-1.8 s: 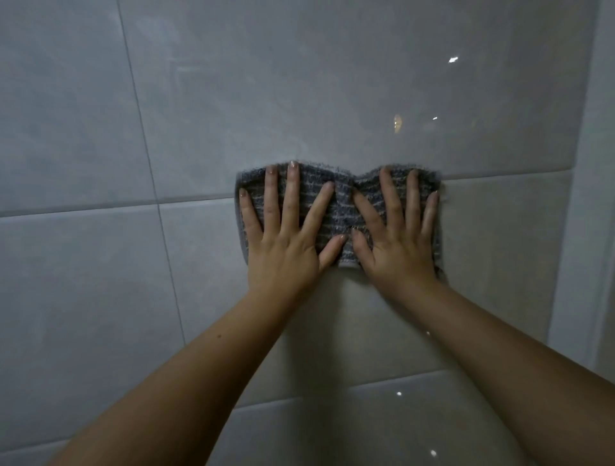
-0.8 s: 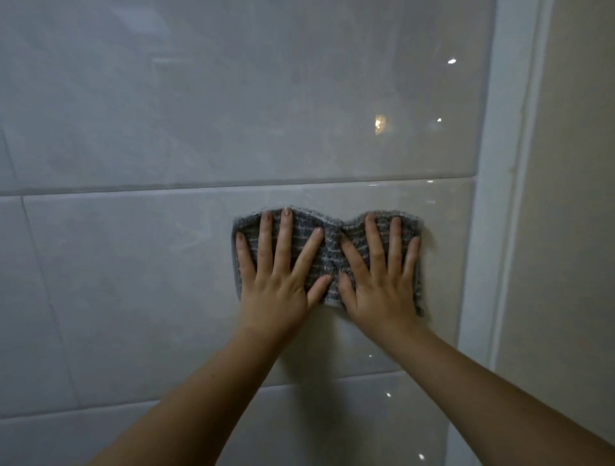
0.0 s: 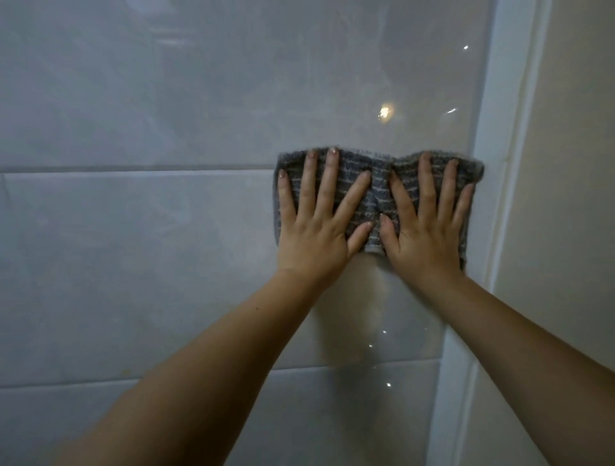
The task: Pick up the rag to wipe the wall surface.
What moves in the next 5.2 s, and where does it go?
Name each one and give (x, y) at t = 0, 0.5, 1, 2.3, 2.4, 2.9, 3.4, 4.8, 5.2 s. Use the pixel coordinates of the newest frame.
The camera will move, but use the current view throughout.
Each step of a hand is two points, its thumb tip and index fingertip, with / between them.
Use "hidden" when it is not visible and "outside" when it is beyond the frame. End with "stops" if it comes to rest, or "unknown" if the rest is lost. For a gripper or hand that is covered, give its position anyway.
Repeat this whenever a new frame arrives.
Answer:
gray striped rag: (377, 202) (350, 250) (266, 274) (165, 348) (184, 346) (308, 321) (377, 300) (56, 356) (38, 396)
left hand: (366, 224)/(357, 174) (337, 266)/(333, 220) (247, 288)/(240, 244) (168, 364)/(145, 321) (190, 362)/(167, 319) (305, 334)/(293, 291) (368, 317)/(362, 275) (67, 379)/(76, 333) (58, 357)/(87, 341)
right hand: (382, 215)/(394, 173) (358, 259)/(372, 221) (272, 283)/(282, 248) (183, 357)/(176, 324) (205, 354)/(199, 321) (316, 328)/(317, 295) (385, 310)/(395, 278) (61, 372)/(67, 331) (61, 344)/(61, 309)

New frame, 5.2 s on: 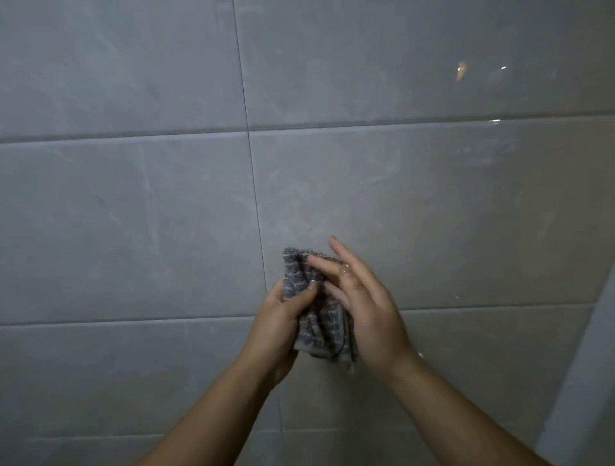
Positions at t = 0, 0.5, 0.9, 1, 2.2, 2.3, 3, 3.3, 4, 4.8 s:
gray striped rag: (320, 309) (352, 319) (365, 318) (366, 314) (367, 266) (364, 262) (351, 291) (335, 331) (313, 344) (426, 367)
left hand: (318, 283)/(325, 273) (346, 287)/(328, 262) (345, 286)/(347, 287) (310, 276)/(316, 274) (341, 265)/(335, 237) (343, 264)/(337, 235) (330, 304)/(328, 271) (317, 347)/(312, 313) (301, 362)/(289, 324) (412, 376)/(409, 341)
right hand: (346, 268)/(335, 242) (365, 296)/(367, 295) (386, 281)/(394, 274) (415, 265)/(420, 259) (390, 257)/(403, 236) (389, 254)/(401, 235) (362, 292)/(375, 259) (338, 337)/(350, 304) (318, 354)/(327, 322) (429, 374)/(442, 347)

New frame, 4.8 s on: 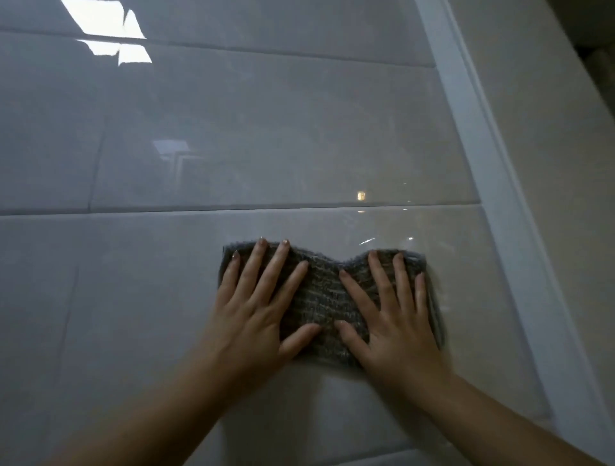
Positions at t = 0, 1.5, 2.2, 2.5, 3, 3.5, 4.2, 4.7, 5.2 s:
gray striped rag: (329, 303) (408, 217) (261, 289) (180, 315) (124, 434) (301, 380) (431, 374) (349, 412) (134, 398)
left hand: (310, 319)/(296, 260) (406, 230)/(385, 182) (233, 307)/(223, 244) (150, 334)/(143, 268) outside/(86, 384) (285, 407)/(263, 334) (418, 401)/(396, 333) (326, 437)/(314, 360) (90, 425)/(89, 344)
right hand: (336, 316)/(342, 266) (419, 231)/(424, 193) (267, 305)/(282, 255) (192, 327)/(212, 272) (144, 449)/(151, 379) (316, 390)/(320, 332) (446, 387)/(454, 334) (362, 421)/(380, 360) (142, 413)/(169, 344)

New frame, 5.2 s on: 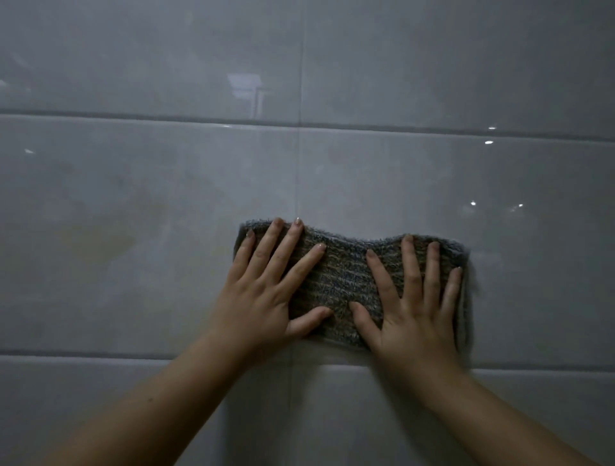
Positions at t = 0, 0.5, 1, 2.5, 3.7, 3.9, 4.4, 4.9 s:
gray striped rag: (348, 287) (237, 179) (195, 197) (152, 189) (235, 252) (210, 262) (109, 324) (223, 321)
left hand: (320, 301)/(310, 240) (209, 194)/(205, 141) (169, 202)/(163, 146) (123, 207)/(118, 151) (220, 270)/(205, 217) (191, 278)/(181, 223) (94, 331)/(86, 271) (204, 334)/(198, 272)
right hand: (352, 300)/(369, 250) (239, 190)/(263, 143) (200, 204)/(221, 155) (157, 209)/(174, 160) (243, 263)/(243, 216) (216, 273)/(222, 223) (120, 339)/(126, 287) (229, 336)/(236, 280)

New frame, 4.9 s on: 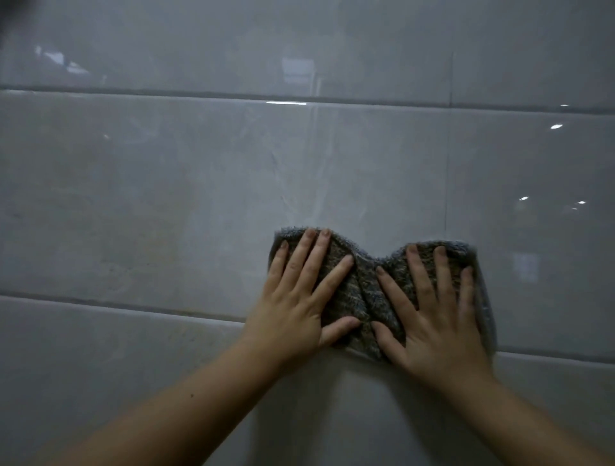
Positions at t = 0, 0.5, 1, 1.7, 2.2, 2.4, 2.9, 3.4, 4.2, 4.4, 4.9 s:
gray striped rag: (372, 300) (289, 171) (225, 183) (173, 139) (91, 99) (60, 110) (45, 192) (38, 105) (34, 250) (52, 256) (99, 216)
left hand: (353, 311)/(344, 251) (263, 185)/(254, 133) (200, 193)/(200, 140) (138, 148)/(145, 96) (60, 112)/(66, 63) (27, 125)/(30, 76) (22, 202)/(20, 155) (19, 124)/(12, 78) (22, 261)/(16, 213) (39, 271)/(34, 221) (75, 219)/(73, 171)
right hand: (376, 314)/(384, 261) (289, 189)/(310, 145) (224, 200)/(242, 155) (166, 150)/(200, 105) (84, 109)/(102, 61) (51, 119)/(64, 70) (47, 205)/(63, 159) (28, 119)/(41, 70) (38, 266)/(41, 219) (59, 273)/(61, 229) (96, 226)/(103, 180)

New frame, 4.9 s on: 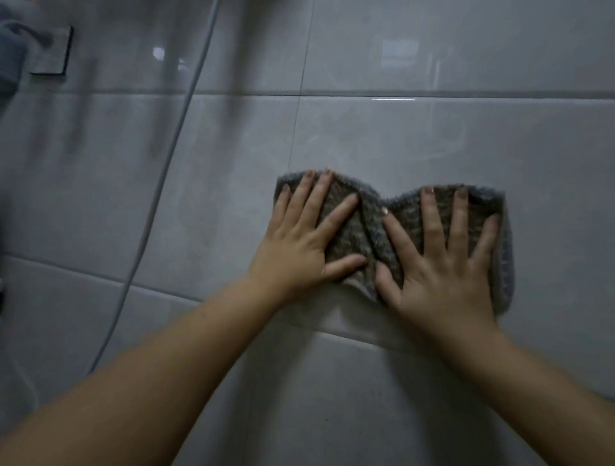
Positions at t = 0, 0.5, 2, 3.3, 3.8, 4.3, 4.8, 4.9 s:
gray striped rag: (381, 243) (299, 233) (358, 313) (292, 334) outside outside outside outside
left hand: (356, 245)/(343, 188) (277, 250)/(262, 196) (340, 323)/(327, 266) (265, 347)/(251, 292) outside/(234, 419) outside/(195, 416) outside outside
right hand: (378, 254)/(389, 202) (305, 250)/(317, 200) (372, 329)/(384, 278) (297, 352)/(311, 303) outside/(277, 447) outside/(250, 437) outside outside

